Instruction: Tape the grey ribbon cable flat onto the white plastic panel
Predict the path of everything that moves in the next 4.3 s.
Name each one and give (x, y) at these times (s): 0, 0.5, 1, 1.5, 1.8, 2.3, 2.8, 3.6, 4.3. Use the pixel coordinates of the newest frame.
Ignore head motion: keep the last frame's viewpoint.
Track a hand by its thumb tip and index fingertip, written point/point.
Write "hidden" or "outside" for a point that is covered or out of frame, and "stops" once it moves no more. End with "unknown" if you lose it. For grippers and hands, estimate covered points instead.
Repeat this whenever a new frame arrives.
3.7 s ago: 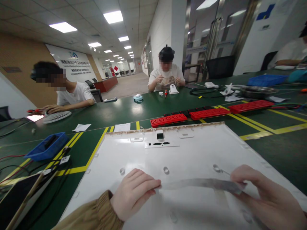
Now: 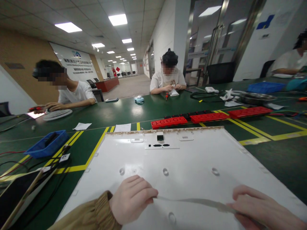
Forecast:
grey ribbon cable: (201, 202) (203, 213) (161, 210) (152, 192) (157, 195) (154, 193) (153, 195) (150, 197) (144, 191)
left hand: (152, 197)/(159, 195) (144, 191)/(145, 203) (131, 184)/(127, 192) (145, 204)/(146, 199) (151, 201)/(158, 192) (148, 191)/(155, 186) (149, 190)/(156, 184) (147, 190)/(157, 174) (134, 174)/(138, 159)

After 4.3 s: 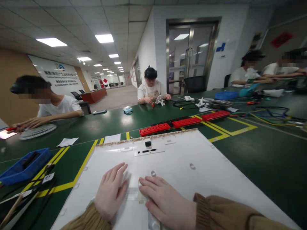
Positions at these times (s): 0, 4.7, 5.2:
grey ribbon cable: (134, 194) (129, 186) (159, 174)
left hand: (124, 181)/(128, 166) (77, 188)/(77, 185) (101, 184)/(96, 186)
right hand: (148, 205)/(138, 191) (144, 183)/(141, 195) (175, 163)/(186, 191)

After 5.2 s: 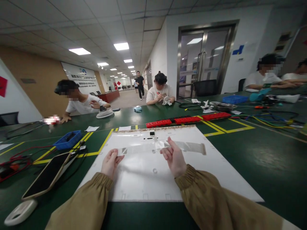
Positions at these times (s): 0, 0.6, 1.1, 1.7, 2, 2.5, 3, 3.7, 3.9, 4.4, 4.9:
grey ribbon cable: (157, 146) (179, 154) (181, 156) (180, 156) (182, 157) stops
left hand: (120, 150)/(116, 151) (142, 160)/(142, 159) (154, 164)/(151, 158) (151, 165)/(148, 158) (138, 155)/(149, 160) (139, 155)/(151, 161) (140, 157)/(153, 165) (143, 159)/(150, 163) (143, 159)/(150, 163) (145, 160)/(150, 163) (145, 160)/(145, 160)
right hand: (167, 136)/(173, 153) (153, 151)/(157, 160) (151, 155)/(155, 163) (150, 154)/(154, 162) (152, 153)/(154, 161) (152, 153)/(153, 163) (153, 152)/(153, 162) (153, 153)/(152, 163) (152, 152)/(150, 161) (153, 154)/(147, 159) (151, 156)/(147, 161)

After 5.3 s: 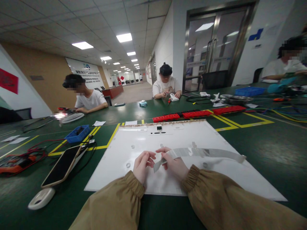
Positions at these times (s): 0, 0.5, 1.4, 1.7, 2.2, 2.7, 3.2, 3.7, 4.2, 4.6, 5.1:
grey ribbon cable: (194, 152) (193, 152) (192, 153) (191, 153) (191, 152) (192, 155) (191, 156) (190, 156) stops
left hand: (150, 152)/(155, 156) (163, 162)/(160, 165) (166, 167)/(155, 173) (166, 167)/(155, 173) (164, 168)/(155, 174) (163, 166)/(158, 172) (162, 165)/(158, 171) (161, 164)/(157, 171) (160, 164)/(159, 171) stops
right hand: (162, 152)/(157, 153) (161, 154)/(156, 153) (157, 158)/(163, 167) (157, 157)/(163, 167) (157, 156)/(162, 167) (157, 158)/(163, 168) (157, 157)/(162, 168) (156, 156)/(167, 168) (156, 155)/(166, 169) (157, 155)/(161, 167) (156, 156)/(163, 166)

